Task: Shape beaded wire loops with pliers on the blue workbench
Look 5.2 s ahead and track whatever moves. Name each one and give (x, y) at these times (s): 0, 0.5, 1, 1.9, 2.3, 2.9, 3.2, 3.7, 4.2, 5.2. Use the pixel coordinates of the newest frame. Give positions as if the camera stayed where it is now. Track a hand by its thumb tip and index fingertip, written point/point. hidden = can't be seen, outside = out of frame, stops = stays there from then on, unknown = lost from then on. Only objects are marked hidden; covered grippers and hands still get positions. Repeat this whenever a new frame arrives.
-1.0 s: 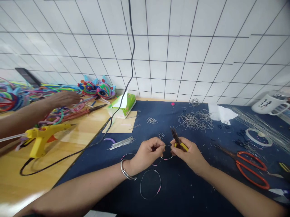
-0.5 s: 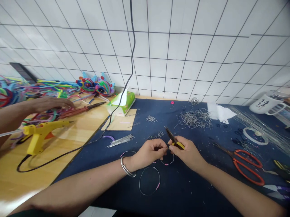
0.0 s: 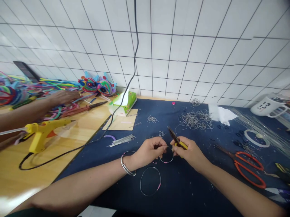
wire loop with pink beads: (166, 154) (166, 159) (167, 158) (160, 143) (161, 142) (161, 142) (161, 141) (159, 140) (158, 140) (159, 142)
left hand: (167, 147)/(166, 149) (168, 149)/(168, 152) (168, 148)/(168, 152) (160, 135)/(160, 138) (161, 136)/(161, 138) (161, 135)/(162, 137) (161, 135)/(162, 138) (160, 137)/(162, 137) (158, 138)/(162, 137) (160, 138)/(161, 141)

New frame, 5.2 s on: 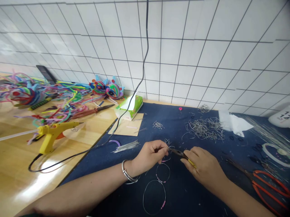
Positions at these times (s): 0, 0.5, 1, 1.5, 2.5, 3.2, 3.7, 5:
right hand: (185, 160)/(184, 156) (184, 161)/(184, 162) (183, 162)/(184, 165) (184, 162)/(186, 165) (184, 158)/(185, 164) (186, 159)/(185, 158) (186, 159)/(185, 158) (184, 161)/(185, 161)

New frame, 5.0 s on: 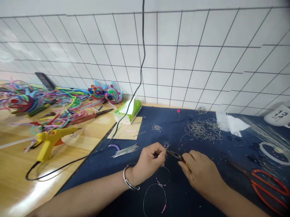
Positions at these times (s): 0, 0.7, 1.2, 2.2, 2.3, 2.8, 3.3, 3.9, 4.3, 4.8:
wire loop with pink beads: (163, 157) (162, 158) (162, 157) (172, 162) (172, 164) (175, 172) (174, 174) (176, 176) (176, 176) (173, 174)
left hand: (164, 153)/(166, 156) (165, 148)/(165, 154) (164, 147)/(164, 152) (171, 156)/(173, 160) (173, 160)/(175, 164) (176, 166)/(180, 170) (176, 168)/(181, 172) (176, 171)/(183, 162) (178, 170)/(183, 169) (175, 165)/(177, 167)
right hand: (182, 163)/(184, 162) (181, 161)/(182, 161) (179, 160)/(180, 161) (182, 165)/(177, 156) (184, 161)/(178, 159) (184, 166)/(185, 174) (184, 168)/(187, 176) (183, 166)/(186, 175) (184, 162)/(183, 171) (182, 160)/(181, 166)

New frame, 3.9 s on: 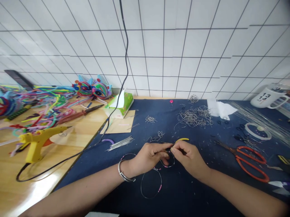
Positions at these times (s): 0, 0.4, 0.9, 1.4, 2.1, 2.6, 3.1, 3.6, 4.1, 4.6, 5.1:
yellow-handled pliers: (175, 145) (175, 145) (175, 145) (176, 146) (179, 135) (175, 143) stops
wire loop with pink beads: (168, 159) (168, 158) (166, 156) (161, 149) (158, 144) stops
left hand: (168, 154)/(174, 146) (170, 153)/(174, 151) (167, 149)/(169, 151) (161, 140)/(163, 141) (159, 135)/(160, 138) (157, 137)/(158, 138) (157, 141)/(159, 141) (158, 142)/(158, 144) (157, 142)/(157, 146) (156, 141)/(157, 145) (158, 140)/(159, 143)
right hand: (174, 149)/(177, 156) (175, 146)/(175, 153) (173, 144)/(173, 150) (173, 154)/(173, 143) (182, 139)/(178, 137) (176, 148)/(174, 140) (174, 149)/(173, 142) (176, 149)/(172, 145) stops

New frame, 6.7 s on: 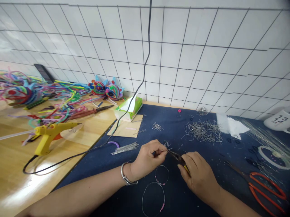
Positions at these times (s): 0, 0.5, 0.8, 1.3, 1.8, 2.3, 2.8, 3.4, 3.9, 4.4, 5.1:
yellow-handled pliers: (182, 161) (181, 161) (180, 161) (180, 160) (182, 159) (182, 159) (183, 158) (181, 157) (184, 164) stops
wire loop with pink beads: (163, 154) (163, 154) (163, 154) (164, 152) (163, 151) (164, 151) (164, 151) (166, 153) (174, 165) stops
left hand: (164, 152)/(166, 155) (165, 152)/(166, 155) (164, 152)/(165, 156) (167, 151)/(168, 154) (166, 151)/(168, 155) (169, 152)/(168, 151) (166, 144)/(168, 148) (165, 146)/(168, 150) (173, 157)/(175, 160) (176, 161)/(177, 161) (174, 160)/(173, 155)
right hand: (182, 166)/(181, 159) (183, 165)/(179, 161) (181, 165)/(180, 167) (182, 164)/(181, 168) (182, 162)/(181, 166) (181, 162)/(182, 167) (183, 161)/(182, 163) (180, 163)/(180, 156) (181, 167)/(181, 171) (183, 169)/(183, 174) (184, 167)/(183, 172)

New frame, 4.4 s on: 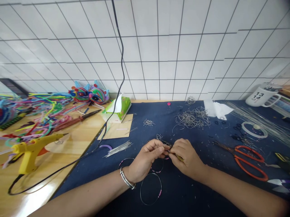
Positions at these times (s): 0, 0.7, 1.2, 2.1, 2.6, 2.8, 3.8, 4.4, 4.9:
yellow-handled pliers: (174, 152) (174, 150) (174, 150) (174, 150) (174, 150) (171, 148) (177, 136) (164, 129) (147, 135)
wire loop with pink beads: (164, 153) (165, 152) (165, 152) (164, 156) (161, 152) (151, 137) (145, 132) (131, 119) (118, 113)
left hand: (164, 148)/(166, 148) (162, 148)/(162, 144) (163, 150)/(164, 142) (162, 150)/(161, 144) (158, 145)/(157, 145) (149, 132)/(148, 132) (142, 126)/(142, 127) (126, 116)/(127, 116) (113, 110)/(113, 111)
right hand: (172, 154)/(173, 159) (173, 152)/(173, 156) (173, 151)/(173, 155) (170, 154)/(171, 157) (170, 152)/(168, 153) (171, 149)/(168, 149) (176, 139)/(173, 136) (160, 133)/(162, 136) (146, 139)/(147, 138)

